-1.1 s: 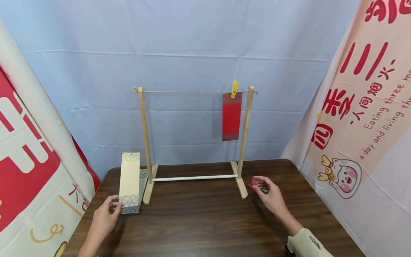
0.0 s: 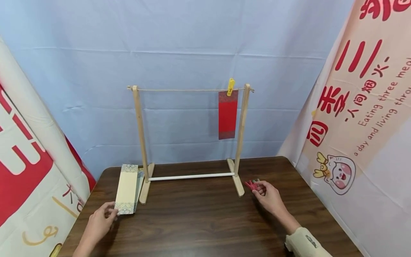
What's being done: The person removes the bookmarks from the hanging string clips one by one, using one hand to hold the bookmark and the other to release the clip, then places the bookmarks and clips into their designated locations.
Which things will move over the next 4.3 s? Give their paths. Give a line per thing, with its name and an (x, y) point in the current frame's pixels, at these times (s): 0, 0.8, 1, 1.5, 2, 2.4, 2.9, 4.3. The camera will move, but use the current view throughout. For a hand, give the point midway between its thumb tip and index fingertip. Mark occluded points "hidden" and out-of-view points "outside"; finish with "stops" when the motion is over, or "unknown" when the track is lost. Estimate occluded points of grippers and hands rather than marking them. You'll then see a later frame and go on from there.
cream bookmark with patterned ends: (127, 188) (128, 190) (129, 191) (130, 193) (130, 194) (131, 194) (131, 195) (128, 196)
red clothespin: (255, 187) (256, 192) (256, 194) (257, 195) (257, 196) (257, 196) (257, 196) (257, 201)
left hand: (123, 207) (123, 208) (124, 208) (124, 209) (124, 210) (124, 210) (122, 211) (141, 199)
right hand: (259, 188) (260, 193) (261, 195) (261, 196) (261, 196) (261, 196) (261, 197) (254, 177)

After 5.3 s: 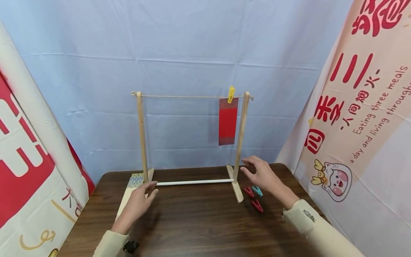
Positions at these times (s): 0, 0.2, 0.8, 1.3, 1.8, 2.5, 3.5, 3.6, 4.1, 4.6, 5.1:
left hand: (162, 186) (165, 182) (177, 173) (185, 169) (193, 162) (203, 154) (214, 147) (215, 147) (220, 146) (224, 144) (227, 142)
right hand: (246, 165) (245, 161) (244, 153) (242, 147) (242, 139) (240, 131) (238, 123) (238, 122) (239, 120) (237, 119) (239, 114)

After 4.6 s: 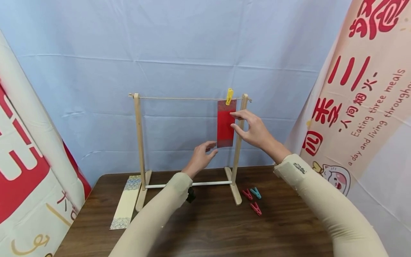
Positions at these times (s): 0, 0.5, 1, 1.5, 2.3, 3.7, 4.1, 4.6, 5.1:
red bookmark with patterned ends: (225, 124) (227, 125) (227, 126) (227, 127) (226, 127) (225, 127) (225, 127) (222, 129) (217, 131)
right hand: (236, 121) (237, 116) (237, 106) (237, 99) (238, 92) (234, 92) stops

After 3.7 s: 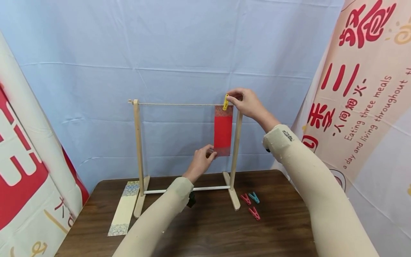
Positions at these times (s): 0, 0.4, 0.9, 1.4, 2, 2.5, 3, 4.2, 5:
red bookmark with patterned ends: (223, 131) (222, 131) (219, 133) (215, 136) (210, 137) (208, 139) (204, 140) (196, 147) (190, 153)
yellow clothespin: (226, 102) (225, 101) (225, 102) (226, 101) (227, 101) (227, 106) (226, 112) (228, 134) (226, 144)
left hand: (222, 151) (221, 151) (219, 154) (215, 156) (210, 158) (208, 160) (206, 161) (198, 169) (192, 174)
right hand: (231, 98) (230, 98) (231, 99) (231, 98) (233, 99) (234, 105) (234, 112) (232, 133) (230, 142)

